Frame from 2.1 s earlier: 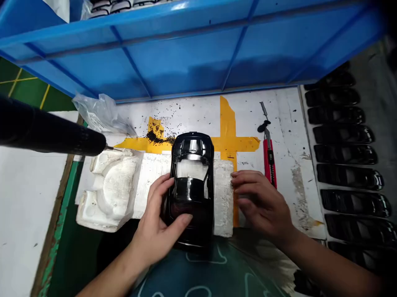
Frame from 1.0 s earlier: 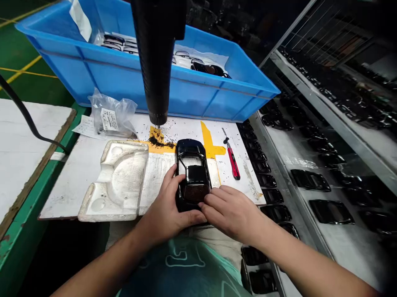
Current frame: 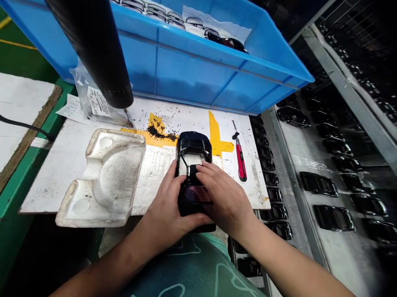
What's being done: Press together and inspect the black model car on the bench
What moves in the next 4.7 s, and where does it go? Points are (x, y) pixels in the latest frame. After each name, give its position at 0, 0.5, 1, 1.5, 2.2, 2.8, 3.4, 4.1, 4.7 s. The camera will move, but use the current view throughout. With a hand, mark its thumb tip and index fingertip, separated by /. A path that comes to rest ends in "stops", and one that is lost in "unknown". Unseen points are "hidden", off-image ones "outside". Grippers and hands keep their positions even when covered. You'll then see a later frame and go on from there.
black model car: (195, 177) (194, 176) (197, 176) (199, 183) (197, 181) (195, 181) (195, 182) (200, 187) (198, 185)
left hand: (210, 218)/(189, 177) (212, 220)/(189, 178) (202, 204)/(186, 175) (191, 189)/(189, 180) (194, 203)/(189, 177) (194, 200)/(189, 177) (195, 198)/(187, 176) (196, 193)/(192, 179) (185, 187)/(188, 177)
right hand: (197, 187)/(194, 174) (196, 184)/(197, 169) (200, 259)/(200, 200) (230, 194)/(228, 196) (200, 190)/(199, 163) (192, 189)/(189, 166) (203, 194)/(194, 161) (216, 213)/(224, 215) (216, 262)/(213, 204)

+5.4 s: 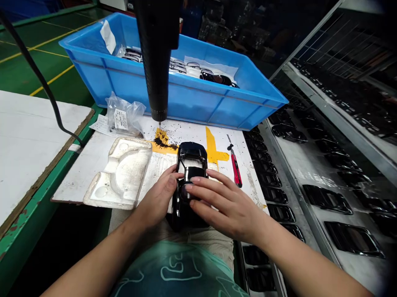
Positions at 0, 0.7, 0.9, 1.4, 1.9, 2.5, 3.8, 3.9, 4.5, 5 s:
black model car: (191, 181) (191, 182) (191, 182) (193, 182) (194, 183) (195, 183) (196, 185) (196, 184) (201, 184) (212, 189)
left hand: (176, 176)/(187, 175) (184, 188)/(185, 177) (185, 192)/(185, 178) (187, 189)/(185, 178) (189, 184)/(186, 179) (200, 191)/(191, 180) (189, 177)/(191, 181) (188, 178)/(190, 183) (196, 190)/(186, 178) (192, 199)/(218, 188)
right hand: (204, 205)/(191, 202) (209, 200)/(207, 178) (203, 188)/(206, 166) (205, 178)/(208, 162) (220, 175)/(214, 165) (198, 187)/(192, 169) (203, 189)/(198, 166) (227, 190)/(217, 170) (254, 220)/(236, 201) (258, 215)/(228, 193)

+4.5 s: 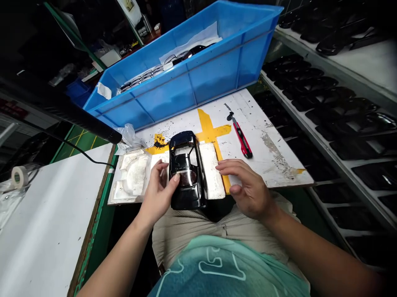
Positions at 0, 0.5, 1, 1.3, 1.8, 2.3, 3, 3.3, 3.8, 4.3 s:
left hand: (177, 175)/(172, 167) (175, 184)/(186, 167) (166, 184)/(172, 164) (192, 218)/(192, 186) (200, 215)/(200, 185) (203, 208)/(202, 180) (174, 172)/(176, 166) (174, 185)/(173, 167) stops
right hand: (231, 189)/(219, 175) (236, 184)/(214, 169) (237, 183)/(215, 171) (241, 185)/(215, 172) (253, 187)/(225, 174) (258, 186)/(225, 175) (219, 171)/(212, 171) (185, 174)/(191, 159) (187, 181)/(193, 166) (204, 171)/(193, 164)

